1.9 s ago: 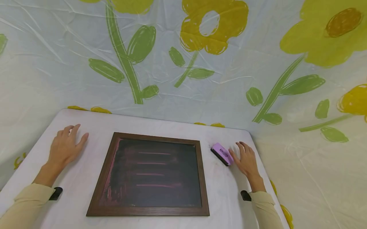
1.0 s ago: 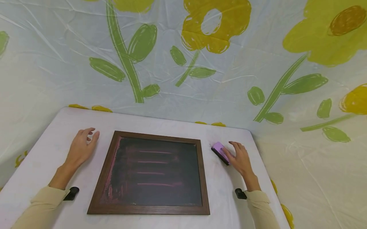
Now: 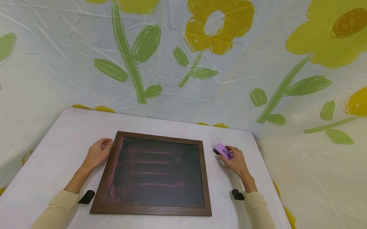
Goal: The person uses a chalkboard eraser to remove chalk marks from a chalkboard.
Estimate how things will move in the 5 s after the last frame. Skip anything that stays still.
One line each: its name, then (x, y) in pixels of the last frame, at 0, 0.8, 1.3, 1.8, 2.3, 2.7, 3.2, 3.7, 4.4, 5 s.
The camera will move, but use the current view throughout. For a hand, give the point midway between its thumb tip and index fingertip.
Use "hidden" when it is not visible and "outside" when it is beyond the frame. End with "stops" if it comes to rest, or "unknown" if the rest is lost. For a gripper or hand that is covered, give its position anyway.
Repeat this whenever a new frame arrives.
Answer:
purple chalkboard eraser: (224, 153) (223, 153) (219, 151) (214, 149) (207, 148) (199, 149) (191, 151) (184, 153) (178, 153) (172, 151)
right hand: (229, 152) (229, 153) (225, 151) (218, 149) (211, 149) (204, 150) (195, 151) (189, 154) (183, 154) (177, 152)

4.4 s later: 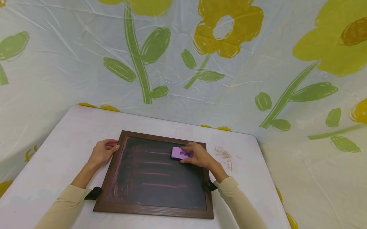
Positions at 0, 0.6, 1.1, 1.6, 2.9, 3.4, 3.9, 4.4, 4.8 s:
purple chalkboard eraser: (182, 154) (176, 152) (170, 151) (164, 150) (157, 151) (167, 152) (176, 153) (185, 155) (188, 158)
right hand: (186, 155) (180, 153) (174, 153) (169, 152) (162, 153) (171, 154) (181, 155) (189, 157) (192, 160)

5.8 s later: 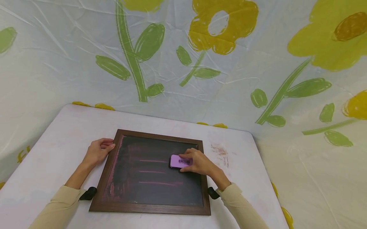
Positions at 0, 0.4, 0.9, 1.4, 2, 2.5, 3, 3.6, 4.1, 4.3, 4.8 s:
purple chalkboard eraser: (181, 162) (177, 161) (170, 160) (166, 159) (157, 159) (151, 158) (146, 158) (153, 159) (162, 160) (165, 161) (173, 162)
right hand: (185, 164) (181, 163) (176, 162) (170, 161) (163, 160) (156, 160) (151, 160) (158, 161) (167, 162) (170, 163) (178, 164)

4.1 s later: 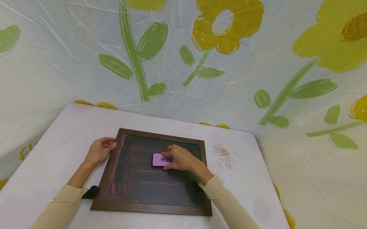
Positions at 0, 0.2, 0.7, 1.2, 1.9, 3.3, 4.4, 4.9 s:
purple chalkboard eraser: (164, 160) (167, 160) (175, 162) (181, 164) (184, 171) (170, 170) (150, 168) (145, 169)
right hand: (168, 162) (172, 162) (180, 164) (186, 166) (188, 173) (174, 173) (155, 171) (151, 171)

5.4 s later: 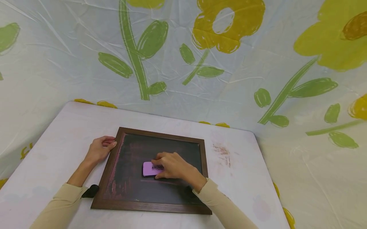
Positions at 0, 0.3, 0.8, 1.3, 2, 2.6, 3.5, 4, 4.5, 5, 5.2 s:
purple chalkboard eraser: (154, 169) (160, 169) (169, 170) (180, 171) (193, 176) (194, 181) (183, 181) (176, 180) (169, 179) (162, 178) (158, 178)
right hand: (159, 171) (165, 171) (174, 172) (185, 173) (197, 178) (199, 183) (188, 184) (181, 183) (174, 181) (166, 181) (163, 181)

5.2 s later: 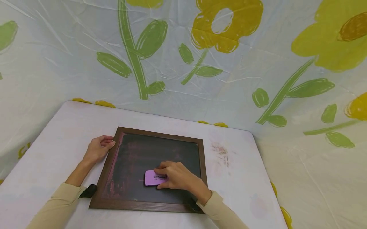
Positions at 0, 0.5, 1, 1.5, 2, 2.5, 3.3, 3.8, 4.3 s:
purple chalkboard eraser: (157, 177) (148, 179) (148, 180) (156, 180) (165, 179) (174, 180) (184, 173) (192, 165) (200, 159)
right hand: (162, 180) (153, 181) (153, 182) (161, 182) (170, 181) (179, 182) (188, 176) (196, 167) (205, 161)

